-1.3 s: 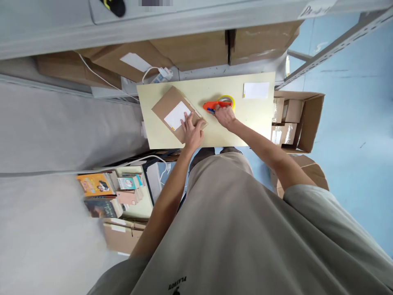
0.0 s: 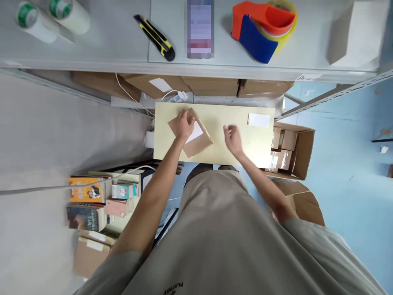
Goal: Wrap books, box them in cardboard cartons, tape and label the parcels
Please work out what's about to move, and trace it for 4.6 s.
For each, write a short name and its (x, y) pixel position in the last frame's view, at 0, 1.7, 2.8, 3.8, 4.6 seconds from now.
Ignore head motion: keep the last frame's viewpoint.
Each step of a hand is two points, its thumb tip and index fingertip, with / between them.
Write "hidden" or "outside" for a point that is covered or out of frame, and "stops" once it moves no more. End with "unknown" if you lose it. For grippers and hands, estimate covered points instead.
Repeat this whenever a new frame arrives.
small cardboard parcel: (190, 133) (214, 136) (214, 126) (211, 123) (211, 123)
white shipping label: (259, 120) (259, 120) (259, 120) (242, 116) (240, 116)
left hand: (195, 118)/(192, 111) (197, 136)/(197, 135) (239, 134)/(238, 119) (245, 103)/(241, 105) (241, 106)/(238, 109)

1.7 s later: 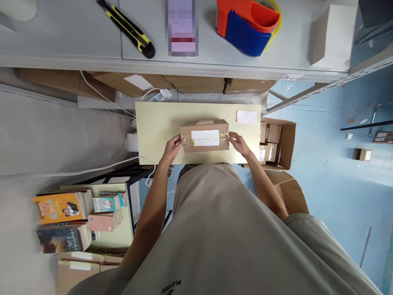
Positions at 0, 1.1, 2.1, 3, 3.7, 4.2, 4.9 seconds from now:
small cardboard parcel: (204, 136) (204, 126) (200, 125) stops
white shipping label: (247, 117) (247, 117) (230, 114) (227, 114) (224, 114) (227, 111) (222, 124)
left hand: (187, 138)/(187, 137) (229, 132)/(227, 118) (233, 101)/(229, 103) (228, 104)/(225, 107) (222, 105)/(219, 108) (223, 103)/(220, 105) (218, 137)/(213, 135)

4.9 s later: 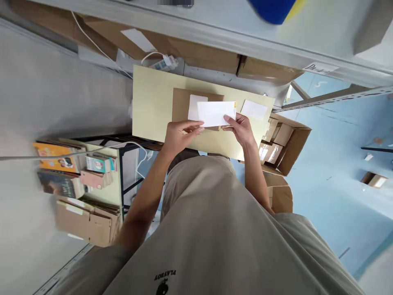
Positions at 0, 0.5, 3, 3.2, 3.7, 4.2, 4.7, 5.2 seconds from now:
white shipping label: (217, 114) (199, 115) (170, 123) (169, 121) (188, 119) (193, 118) (196, 118) (201, 110)
left hand: (206, 128)/(203, 124) (177, 130)/(171, 120) (97, 80)/(102, 80) (139, 115)/(141, 112) (167, 115)/(171, 118) (172, 113)/(172, 116) (175, 117)/(175, 119) (189, 121)/(187, 124)
right hand: (224, 117)/(222, 116) (196, 118)/(202, 118) (154, 125)/(161, 128) (157, 127)/(159, 128) (166, 138)/(162, 135) (205, 129)/(207, 134) (211, 124)/(216, 125) (205, 102)/(207, 92)

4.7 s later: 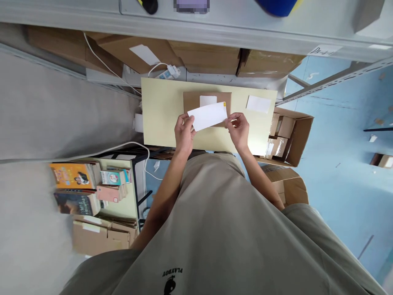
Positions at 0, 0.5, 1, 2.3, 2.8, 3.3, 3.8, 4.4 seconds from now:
small cardboard parcel: (207, 105) (207, 105) (207, 105) (207, 105) (207, 105) (207, 105) (207, 105) (207, 116)
left hand: (193, 114)/(191, 118) (202, 119)/(200, 122) (203, 120)/(201, 124) (203, 122)/(201, 124) (203, 122)/(201, 125) (202, 122)/(202, 126) (200, 122)/(200, 126) (200, 128)/(195, 130)
right hand: (225, 117)/(229, 119) (219, 96)/(219, 88) (210, 97)/(212, 92) (214, 94)/(213, 93) (217, 102)/(213, 101) (211, 111)/(210, 111) (201, 100)/(200, 102) (204, 125)/(203, 126)

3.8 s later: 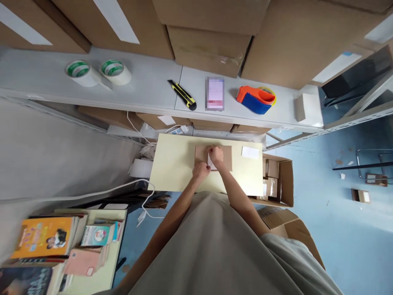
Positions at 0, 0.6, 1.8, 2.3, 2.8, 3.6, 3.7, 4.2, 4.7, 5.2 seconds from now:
small cardboard parcel: (213, 157) (214, 162) (214, 163) (216, 164) (226, 182) (217, 181) (229, 183) (279, 180) (279, 169) (279, 169)
left hand: (209, 167)/(208, 170) (208, 171)/(203, 174) (205, 173)/(202, 179) (196, 181)/(198, 168) (208, 175)/(212, 169) (220, 178)/(215, 174) (239, 178)/(234, 173) (297, 172)/(298, 167) (272, 188)/(272, 184) (240, 195)/(240, 189)
right hand: (210, 150)/(208, 151) (211, 169)/(210, 170) (216, 175)/(217, 177) (228, 181)/(231, 177) (240, 188)/(240, 191) (247, 191)/(244, 190) (265, 193)/(257, 192) (309, 199)/(298, 196) (291, 192)/(288, 193) (271, 182)/(264, 180)

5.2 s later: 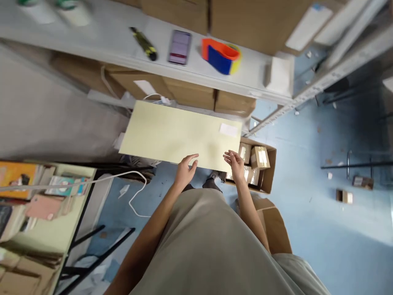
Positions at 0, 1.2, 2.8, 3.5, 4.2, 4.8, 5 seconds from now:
dark-covered book: (5, 217) (5, 217) outside (20, 241) (76, 161) (144, 120) (151, 115)
left hand: (197, 160)/(199, 157) outside/(3, 216) outside outside (10, 188)/(40, 180) (103, 118)/(113, 126) (113, 111)/(123, 119)
right hand: (230, 152)/(228, 152) outside/(22, 190) outside unknown

